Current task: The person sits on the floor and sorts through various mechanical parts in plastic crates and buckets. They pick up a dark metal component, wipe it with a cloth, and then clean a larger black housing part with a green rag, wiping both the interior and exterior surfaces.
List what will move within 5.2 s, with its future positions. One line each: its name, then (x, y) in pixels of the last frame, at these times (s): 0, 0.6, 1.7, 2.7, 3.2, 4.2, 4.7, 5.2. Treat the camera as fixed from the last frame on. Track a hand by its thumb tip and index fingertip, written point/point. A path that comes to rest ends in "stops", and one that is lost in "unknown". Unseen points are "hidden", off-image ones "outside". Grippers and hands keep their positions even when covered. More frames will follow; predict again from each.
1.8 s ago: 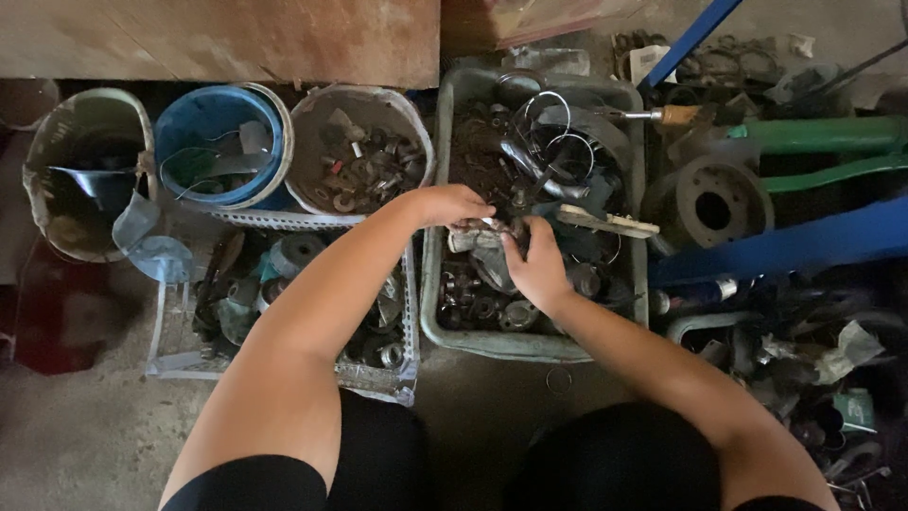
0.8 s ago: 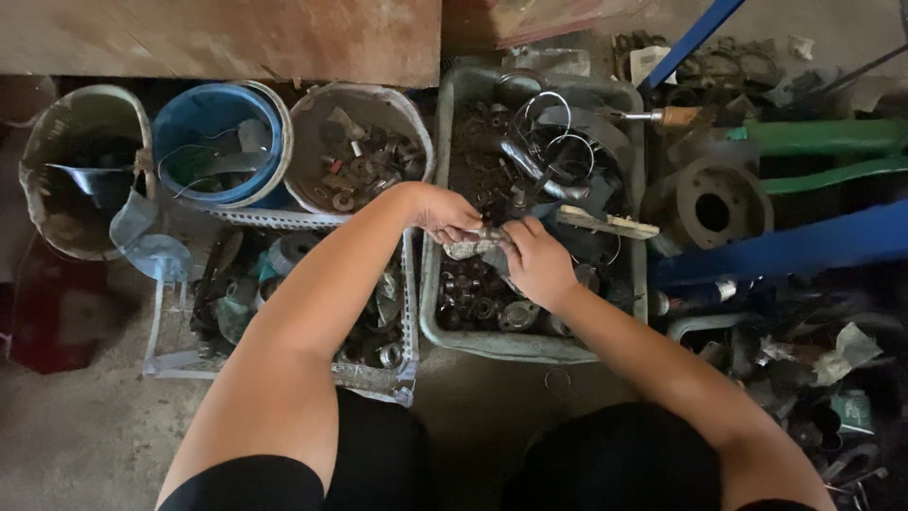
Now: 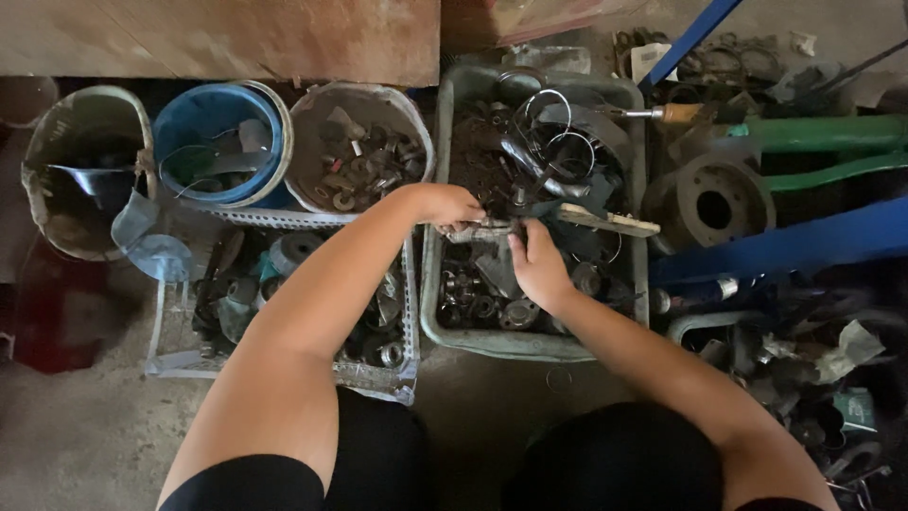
dirty gray checked rag: (488, 250) (488, 246) (491, 251) (484, 267) (486, 276) (500, 260) stops
small spark plug: (492, 223) (486, 224) hidden hidden hidden (511, 209) (519, 214) (515, 221)
left hand: (483, 214)/(476, 227) (486, 222)/(473, 235) (477, 231)/(464, 241) (493, 242)/(485, 249) (490, 244)/(485, 252) (497, 215)/(497, 213) (506, 217)/(501, 214) (503, 226)/(498, 223)
right hand: (511, 237)/(523, 222) (502, 240)/(509, 219) (508, 236)/(524, 229) (499, 246)/(502, 243) (505, 242)/(494, 249) (519, 226)/(515, 213) (520, 224)/(521, 212) (516, 230)/(514, 219)

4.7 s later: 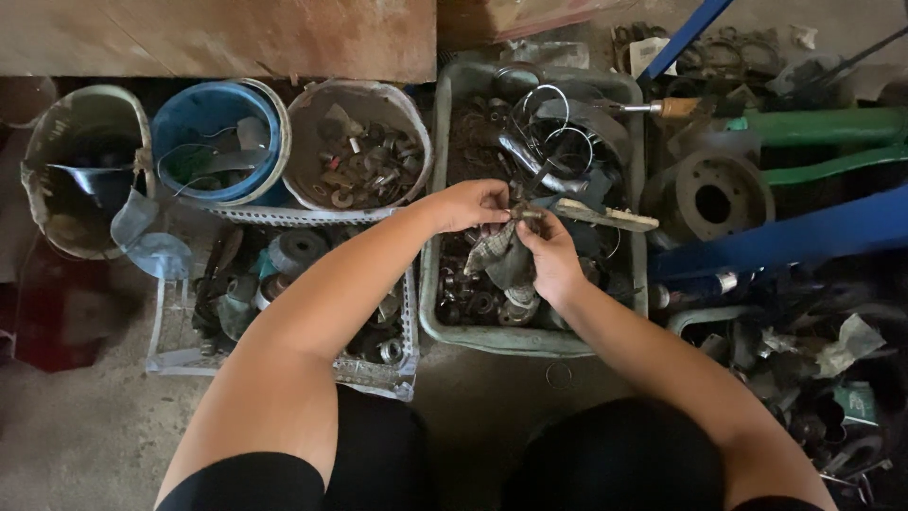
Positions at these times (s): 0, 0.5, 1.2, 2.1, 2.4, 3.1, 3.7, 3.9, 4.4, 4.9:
dirty gray checked rag: (505, 260) (501, 264) (501, 264) (500, 270) (494, 282) (495, 327) (494, 324) (499, 321) (501, 326) (504, 329)
small spark plug: (521, 214) (517, 221) (517, 221) (516, 226) (499, 218) (475, 218) hidden hidden hidden hidden
left hand: (508, 217)/(503, 214) (504, 226)/(499, 223) (503, 227)/(498, 225) (502, 232)/(497, 232) (484, 217)/(480, 221) (468, 245)/(454, 235) (442, 235)/(450, 225) (438, 263)/(450, 254) (449, 259)/(460, 250) (451, 244)/(456, 234)
right hand: (521, 225)/(522, 213) (517, 231)/(516, 219) (517, 230)/(515, 222) (515, 235)/(513, 229) (492, 259)/(491, 255) (493, 332)/(485, 318) (495, 316)/(491, 301) (502, 307)/(508, 293) (500, 312)/(506, 301) (502, 316)/(507, 305)

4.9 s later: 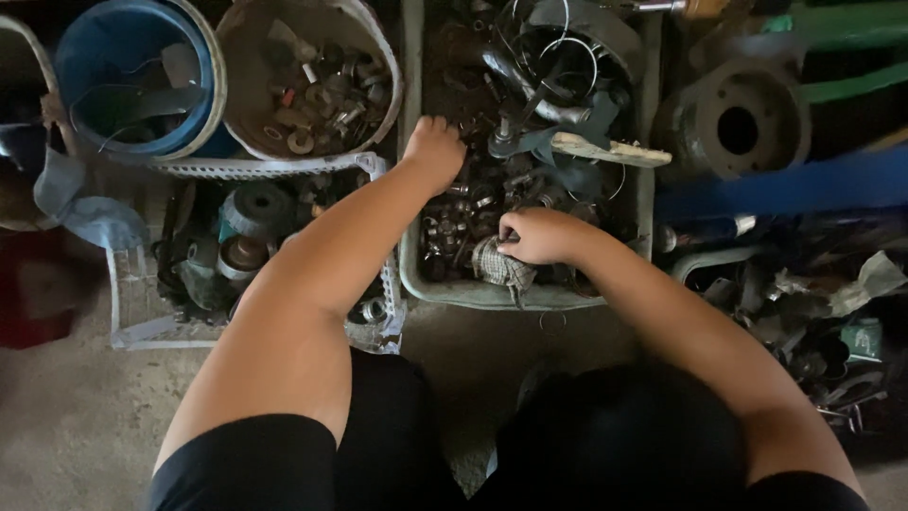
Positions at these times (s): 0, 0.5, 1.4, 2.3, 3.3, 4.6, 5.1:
dirty gray checked rag: (502, 265) (500, 281) (495, 267) (504, 270) (503, 206) (504, 236) (518, 244)
dark green rag: (572, 160) (572, 160) (572, 160) (544, 171) (526, 63) (505, 133) (450, 129)
left hand: (441, 168)/(446, 155) (442, 158)/(449, 144) (504, 183)/(503, 169) (552, 146)/(553, 130) outside (513, 102)/(514, 91) (461, 95)/(457, 55)
right hand: (500, 252)/(505, 238) (499, 271)/(503, 254) (495, 262)/(499, 243) (491, 268)/(496, 253) (533, 158)/(526, 139) (516, 176)/(512, 160) (532, 184)/(517, 167)

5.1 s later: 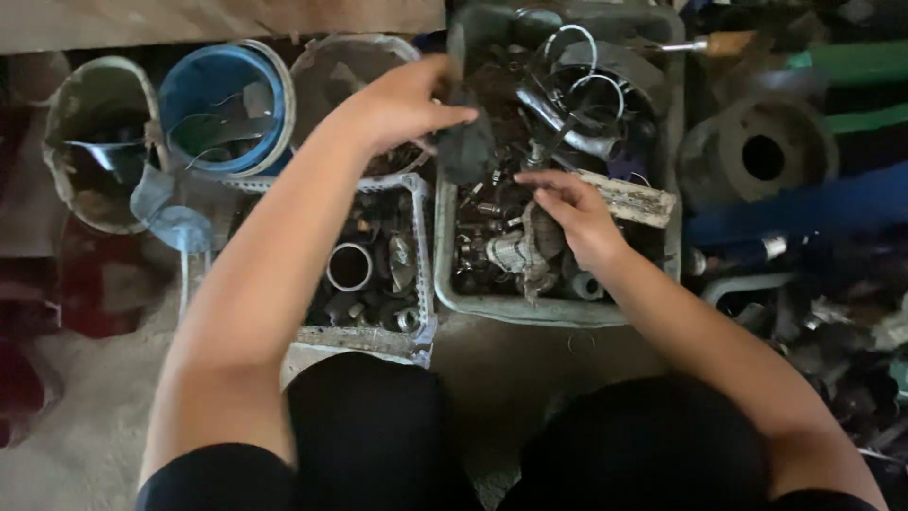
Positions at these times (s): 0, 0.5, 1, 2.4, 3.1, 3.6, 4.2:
dirty gray checked rag: (528, 250) (512, 279) (491, 321) (522, 265) (555, 261) (556, 252) (547, 240)
dark green rag: (464, 142) (243, 408) (258, 427) hidden (210, 472) stops
purple cloth scrap: (636, 150) (636, 150) (636, 150) (636, 150) (636, 150) (583, 180) (527, 173)
left hand: (472, 117)/(468, 86) (211, 396)/(214, 381) (232, 431)/(228, 431) (457, 220)/(464, 205) (450, 238)/(455, 226) (513, 231)/(508, 218) (515, 182)/(515, 164)
right hand: (538, 195)/(524, 181) (513, 232)/(501, 227) (455, 298)/(441, 295) (524, 216)/(526, 209) (573, 213)/(589, 205) (581, 187)/(589, 173) (561, 177)/(558, 167)

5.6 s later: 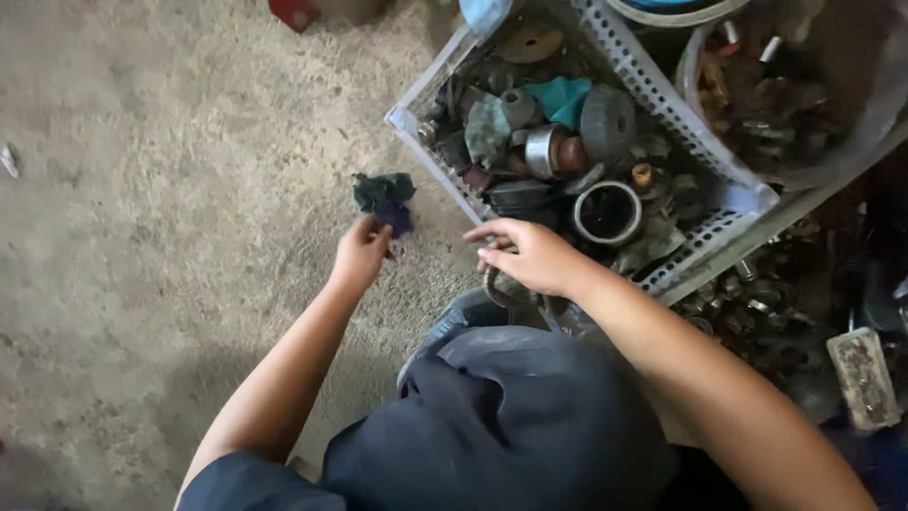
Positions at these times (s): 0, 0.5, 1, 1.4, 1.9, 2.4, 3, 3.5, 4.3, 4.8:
dirty gray checked rag: (508, 285) (517, 282) (507, 274) (498, 271) (518, 258) (553, 271) (731, 303) outside outside outside
purple cloth scrap: (392, 217) (358, 216) stops
pale gray-green rag: (487, 129) (487, 129) (481, 126) (468, 193) (374, 217) (361, 212) stops
left hand: (390, 226)/(386, 222) (449, 185)/(440, 170) (466, 160)/(469, 150) (457, 218)/(451, 197) (359, 242)/(344, 227) (519, 294)/(525, 206) (733, 292)/(737, 247) outside outside outside
right hand: (483, 258)/(467, 239) (494, 248)/(486, 241) (488, 229)/(488, 205) (468, 217)/(471, 190) (422, 267)/(413, 248) (554, 272)/(529, 223) (739, 325)/(791, 263) outside outside outside

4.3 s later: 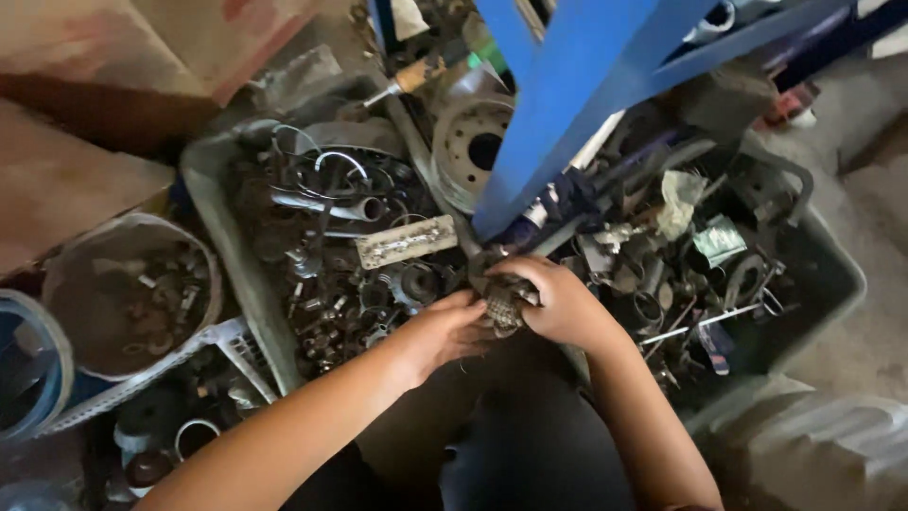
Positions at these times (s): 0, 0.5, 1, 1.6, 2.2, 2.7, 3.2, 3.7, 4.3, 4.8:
dirty gray checked rag: (505, 298) (552, 252) (581, 249) (651, 327) (577, 295) hidden hidden hidden hidden hidden
left hand: (481, 303)/(497, 302) (521, 260)/(532, 257) (541, 246)/(559, 228) (628, 314)/(630, 310) (573, 269)/(564, 264) (463, 339)/(451, 333) (245, 446)/(262, 436) outside outside outside/(73, 504)
right hand: (516, 305)/(491, 267) (577, 256)/(549, 220) (587, 274)/(615, 205) (653, 343)/(662, 303) (596, 313)/(594, 285) (500, 352)/(500, 347) (405, 395)/(393, 390) (325, 472)/(314, 467) (183, 505)/(179, 493) (147, 464)/(151, 459)

